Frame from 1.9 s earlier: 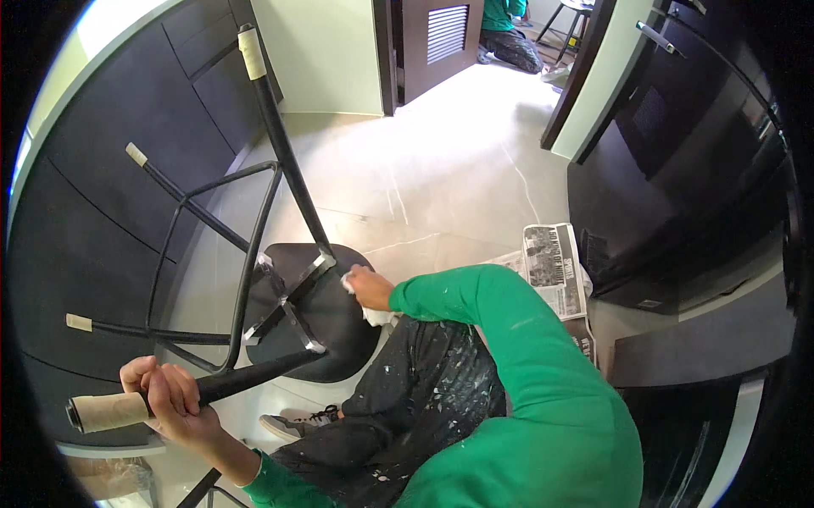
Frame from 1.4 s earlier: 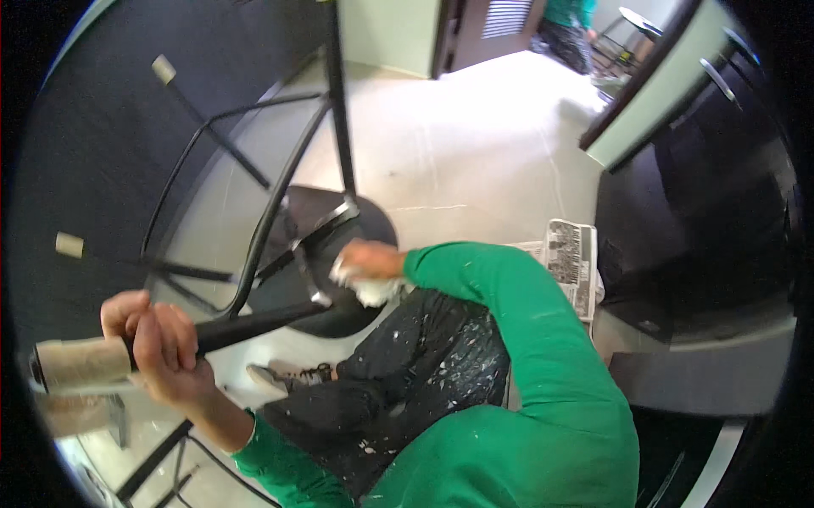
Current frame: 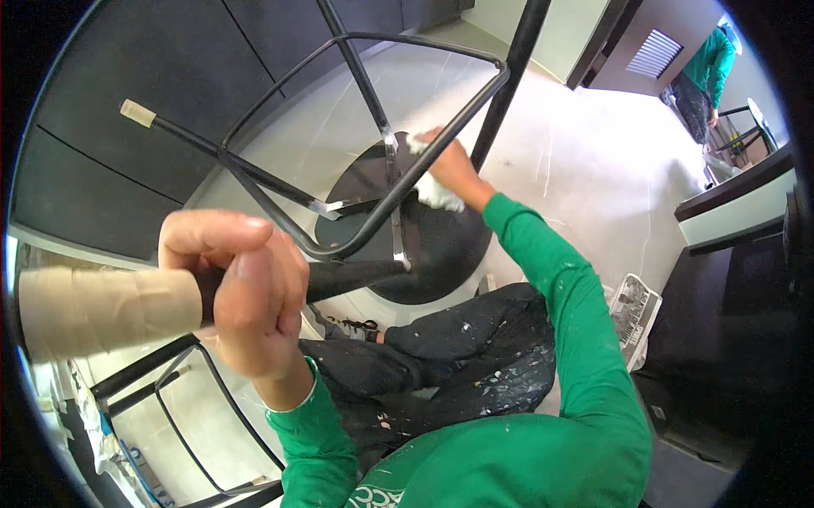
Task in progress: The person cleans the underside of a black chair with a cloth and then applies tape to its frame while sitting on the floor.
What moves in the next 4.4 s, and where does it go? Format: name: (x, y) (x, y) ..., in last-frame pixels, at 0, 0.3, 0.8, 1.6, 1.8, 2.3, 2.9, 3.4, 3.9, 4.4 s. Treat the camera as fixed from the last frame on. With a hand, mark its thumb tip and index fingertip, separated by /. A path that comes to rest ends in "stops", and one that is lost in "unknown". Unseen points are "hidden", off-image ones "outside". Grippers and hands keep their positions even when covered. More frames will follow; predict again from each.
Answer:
black bar stool with taped feet: (392, 199) (394, 141) (423, 148) (397, 149) (400, 147) (384, 124) (377, 147) (429, 155) (448, 220) (435, 235)
white cloth: (432, 185) (418, 143) (401, 166) (400, 172) (401, 163) (403, 144) (418, 156) (377, 170) (477, 227) hidden
left hand: (241, 252)/(246, 220) (239, 280)/(221, 263) (230, 273)/(222, 264) (229, 286)/(229, 266) (237, 270)/(234, 251) (251, 289)/(218, 279) (262, 255)/(247, 238) (239, 270)/(222, 254) (230, 225)/(225, 202) (284, 220)/(284, 207)
right hand: (425, 158)/(414, 145) (417, 141)/(415, 136) (404, 168)/(396, 162) (403, 176)/(400, 172) (420, 168)/(422, 165) (414, 147)/(406, 145) (418, 157)/(421, 150) (353, 173)/(357, 170) (478, 209)/(464, 194) (533, 143)/(528, 134)

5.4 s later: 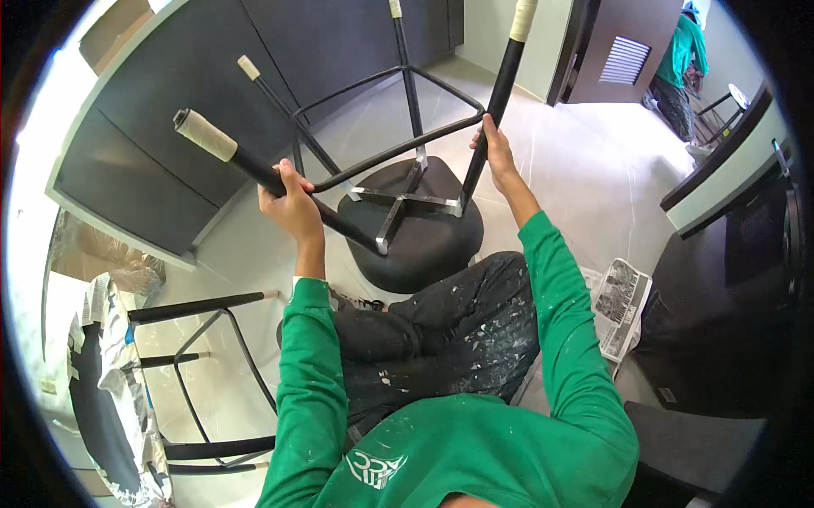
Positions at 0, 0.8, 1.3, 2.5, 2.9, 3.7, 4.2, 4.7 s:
black bar stool with taped feet: (402, 197) (403, 196) (404, 200) (315, 214) (305, 217) (299, 222) (300, 238) (292, 248)
white cloth: hidden (560, 291) (560, 291) (408, 255) (417, 286) (412, 220) (339, 207) (313, 215)
left hand: (285, 161)/(290, 170) (382, 241)/(375, 239) (374, 250)/(358, 240) (188, 85)/(199, 88) (187, 85)/(200, 89) (189, 82)/(201, 89) (182, 93)/(196, 97) (180, 88)/(201, 90)
right hand: (487, 115)/(478, 133) (573, 320)/(577, 316) (574, 323)/(588, 314) (412, 269)/(403, 268) (403, 288)/(394, 287) (416, 229)/(413, 210) (321, 224)/(330, 198) (314, 226)/(304, 197)

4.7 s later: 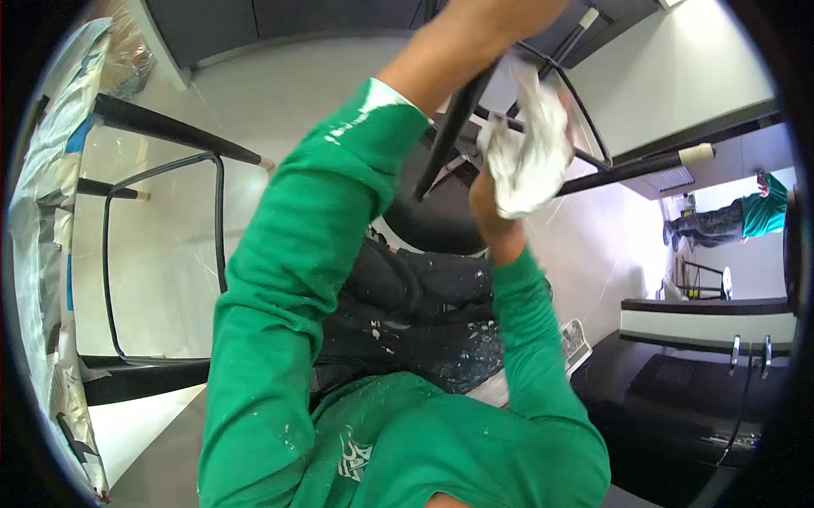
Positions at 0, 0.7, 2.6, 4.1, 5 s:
black bar stool with taped feet: (464, 159) (464, 156) (494, 155) (512, 140) (496, 142)
white cloth: (525, 150) (452, 216) (603, 135) (444, 89) (442, 17)
right hand: (471, 146)/(509, 117) (464, 224)/(446, 209) (596, 139)/(592, 125) (422, 97)/(427, 88) (444, 29)/(430, 23)

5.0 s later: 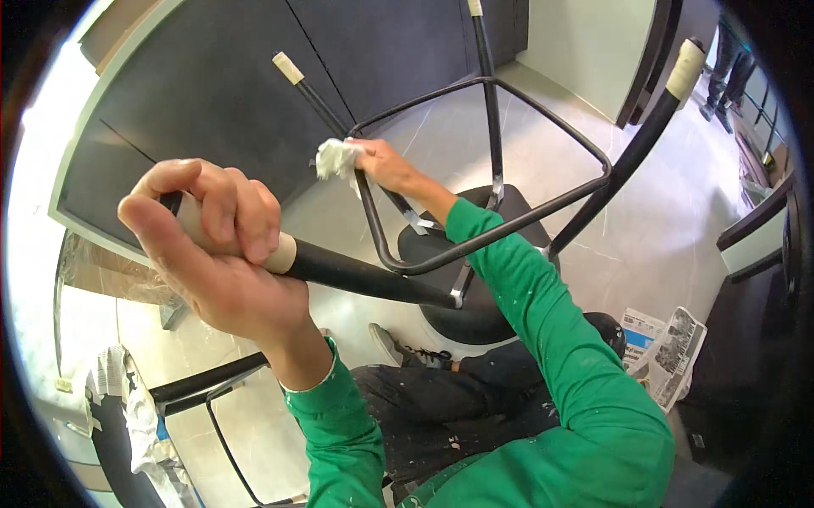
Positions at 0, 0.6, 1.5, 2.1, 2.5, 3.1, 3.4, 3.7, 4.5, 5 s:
black bar stool with taped feet: (464, 248) (491, 246) (503, 250) (512, 253) (473, 236) stops
white cloth: (337, 160) (547, 244) (645, 400) (615, 441) stops
roll of masking tape: (641, 391) (641, 391) (641, 391) (641, 391) (641, 391) (638, 385) (657, 370) (661, 358) (474, 377) (480, 378)
left hand: (125, 226)/(196, 168) (148, 196)/(207, 157) (155, 177)/(204, 134) (247, 257)/(243, 217) (342, 354)/(328, 348) (360, 382)/(337, 375) (434, 380)/(426, 367) (515, 379)/(513, 359) (480, 381)/(482, 379) (484, 378)/(487, 375)
right hand: (355, 158)/(343, 161) (573, 241)/(549, 226) (650, 412)/(657, 400) (602, 449)/(617, 435) (621, 405)/(636, 397) (626, 390)/(629, 390) (646, 377)/(648, 378) (637, 381)/(643, 380) (504, 384)/(508, 373) (496, 349)/(494, 338)

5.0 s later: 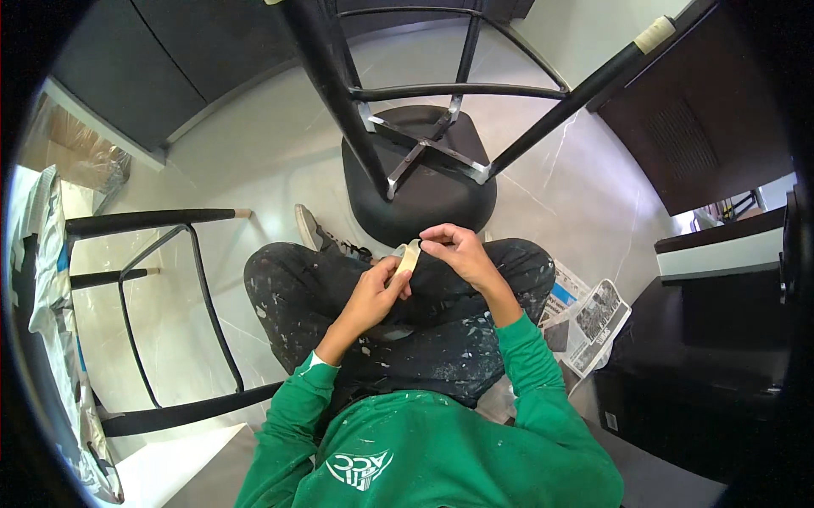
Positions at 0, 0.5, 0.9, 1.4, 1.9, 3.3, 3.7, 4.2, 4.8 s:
roll of masking tape: (404, 264) (397, 241) (358, 243) (352, 254) (355, 252) hidden (358, 255) stops
left hand: (408, 271)/(411, 272) (409, 248)/(400, 247) (381, 231)/(367, 228) (372, 229)/(371, 241) (375, 225)/(374, 243) unknown
right hand: (425, 245)/(424, 236) (420, 214)/(424, 212) (448, 151)/(453, 153) (428, 159)/(434, 158) (425, 161)/(431, 161) stops

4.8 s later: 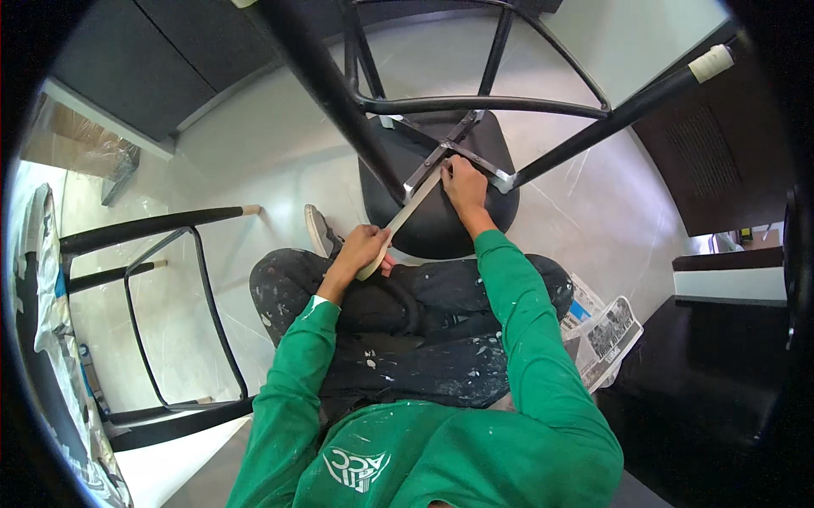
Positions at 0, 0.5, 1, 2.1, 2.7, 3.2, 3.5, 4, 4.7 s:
roll of masking tape: (371, 260) (373, 259) (370, 258) (368, 253) (369, 252) (365, 250) (359, 251) stops
left hand: (387, 229)/(390, 245) (391, 229)/(392, 245) (393, 231)/(390, 249) (391, 226)/(387, 242) (392, 229)/(388, 245) (388, 228)/(386, 242) (382, 232)/(380, 242) (374, 223)/(372, 237) (374, 222)/(368, 237)
right hand: (446, 166)/(452, 164) (446, 173)/(449, 166) (438, 171)/(446, 168) (433, 196)/(423, 190) (429, 202)/(418, 192) (426, 205)/(416, 197) (425, 209)/(411, 198) (414, 216)/(408, 203) (417, 211)/(419, 192)

